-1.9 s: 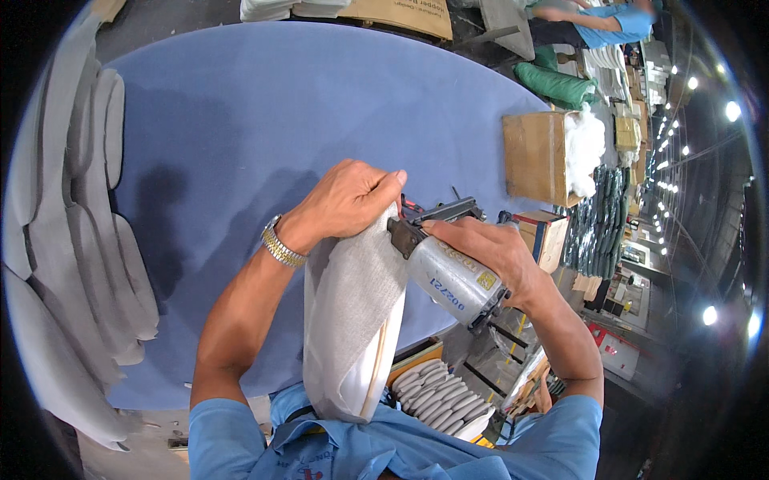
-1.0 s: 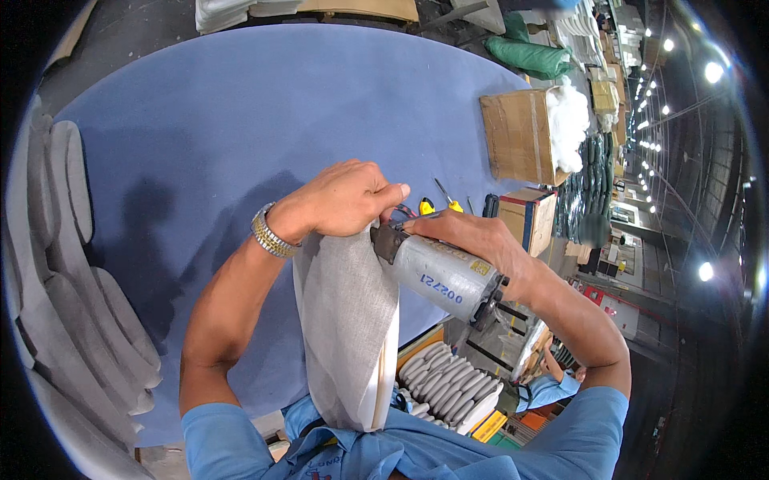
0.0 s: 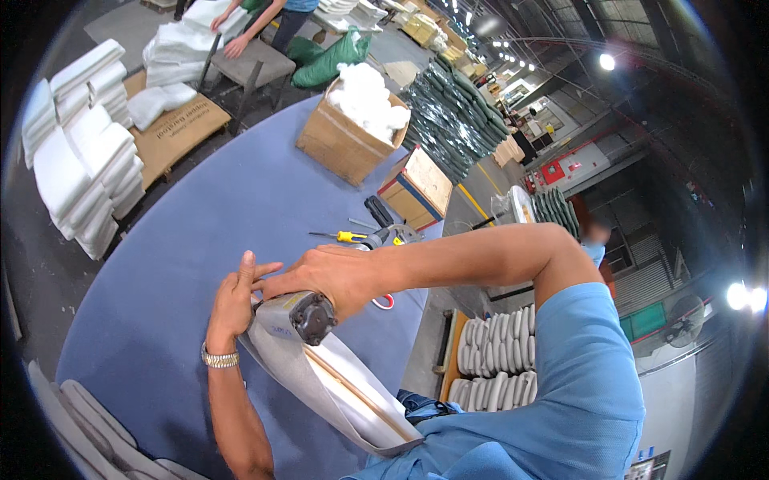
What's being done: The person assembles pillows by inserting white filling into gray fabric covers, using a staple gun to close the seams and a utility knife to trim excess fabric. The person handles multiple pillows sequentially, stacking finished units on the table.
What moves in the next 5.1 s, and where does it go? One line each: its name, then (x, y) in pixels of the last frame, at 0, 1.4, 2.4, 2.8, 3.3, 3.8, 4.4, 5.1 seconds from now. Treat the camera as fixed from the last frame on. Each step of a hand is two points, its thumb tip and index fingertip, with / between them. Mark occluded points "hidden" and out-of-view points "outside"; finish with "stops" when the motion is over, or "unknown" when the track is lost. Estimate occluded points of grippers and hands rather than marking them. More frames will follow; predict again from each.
gray fabric-covered cushion: (330, 382) (477, 459) (455, 441) (422, 466) outside outside outside outside
silver pneumatic staple gun: (296, 316) (397, 390) stops
left hand: (246, 249)/(276, 271) (498, 462)/outside (469, 435)/(490, 453) (473, 470)/outside outside outside outside outside
right hand: (315, 326)/(267, 302) (516, 395)/(430, 407) outside (322, 454)/(256, 460) outside (258, 450)/(261, 466) (261, 383)/(257, 399) (525, 439)/outside

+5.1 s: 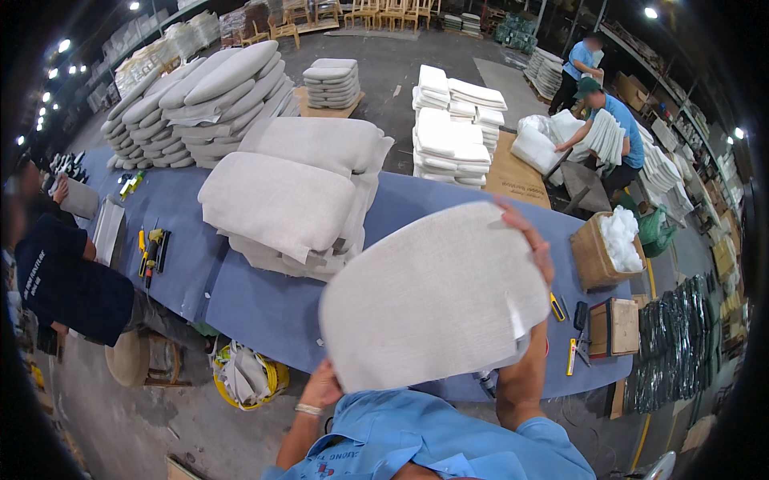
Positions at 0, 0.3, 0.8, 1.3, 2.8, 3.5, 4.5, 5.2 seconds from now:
gray fabric-covered cushion: (433, 298) (456, 298) (443, 295) (449, 289) (441, 293) (445, 291) (447, 276) (448, 268)
silver pneumatic staple gun: (485, 379) (485, 379) (485, 379) (485, 379) (485, 379) (485, 379) (485, 349) (521, 265)
left hand: (339, 362)/(346, 353) (404, 357)/(400, 325) (448, 312)/(429, 260) (432, 301)/(428, 267) (458, 216)/(460, 229) (464, 223)/(468, 232) (459, 237)/(464, 223) (459, 243)/(463, 222)
right hand: (535, 245)/(500, 219) (493, 217)/(463, 214) (476, 265)/(470, 232) (472, 287)/(478, 280) (454, 234)/(461, 237) (450, 250)/(460, 262) (485, 327)/(489, 325) (506, 267)/(510, 259)

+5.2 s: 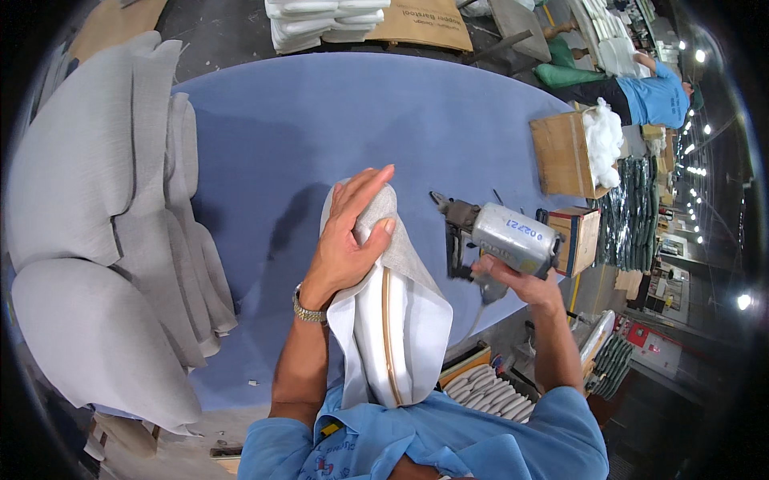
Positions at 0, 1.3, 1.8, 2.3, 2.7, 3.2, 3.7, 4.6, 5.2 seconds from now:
gray fabric-covered cushion: (384, 300) (367, 284) (371, 287) (371, 288) (378, 297) (401, 349) (435, 458) (393, 350) (384, 325)
silver pneumatic staple gun: (499, 238) (443, 235) (436, 230) (436, 230) (442, 232) (444, 347) stops
red-and-white-handled scissors: (494, 279) (494, 279) (494, 279) (494, 279) (494, 279) (494, 279) (494, 279) (494, 279) (485, 257)
left hand: (389, 224)/(389, 171) (388, 230)/(383, 168) (385, 142)/(388, 190) (379, 149)/(384, 190) (373, 142)/(380, 179) (459, 185)/(423, 214) outside/(383, 473) (359, 399)/(348, 395) (343, 405)/(339, 410)
right hand: (481, 264)/(483, 231) (441, 258)/(417, 194) (439, 257)/(407, 187) (438, 263)/(407, 185) (445, 253)/(429, 195) (442, 315)/(462, 270) (460, 441)/(456, 432) (345, 406)/(337, 390) (484, 260)/(491, 250)

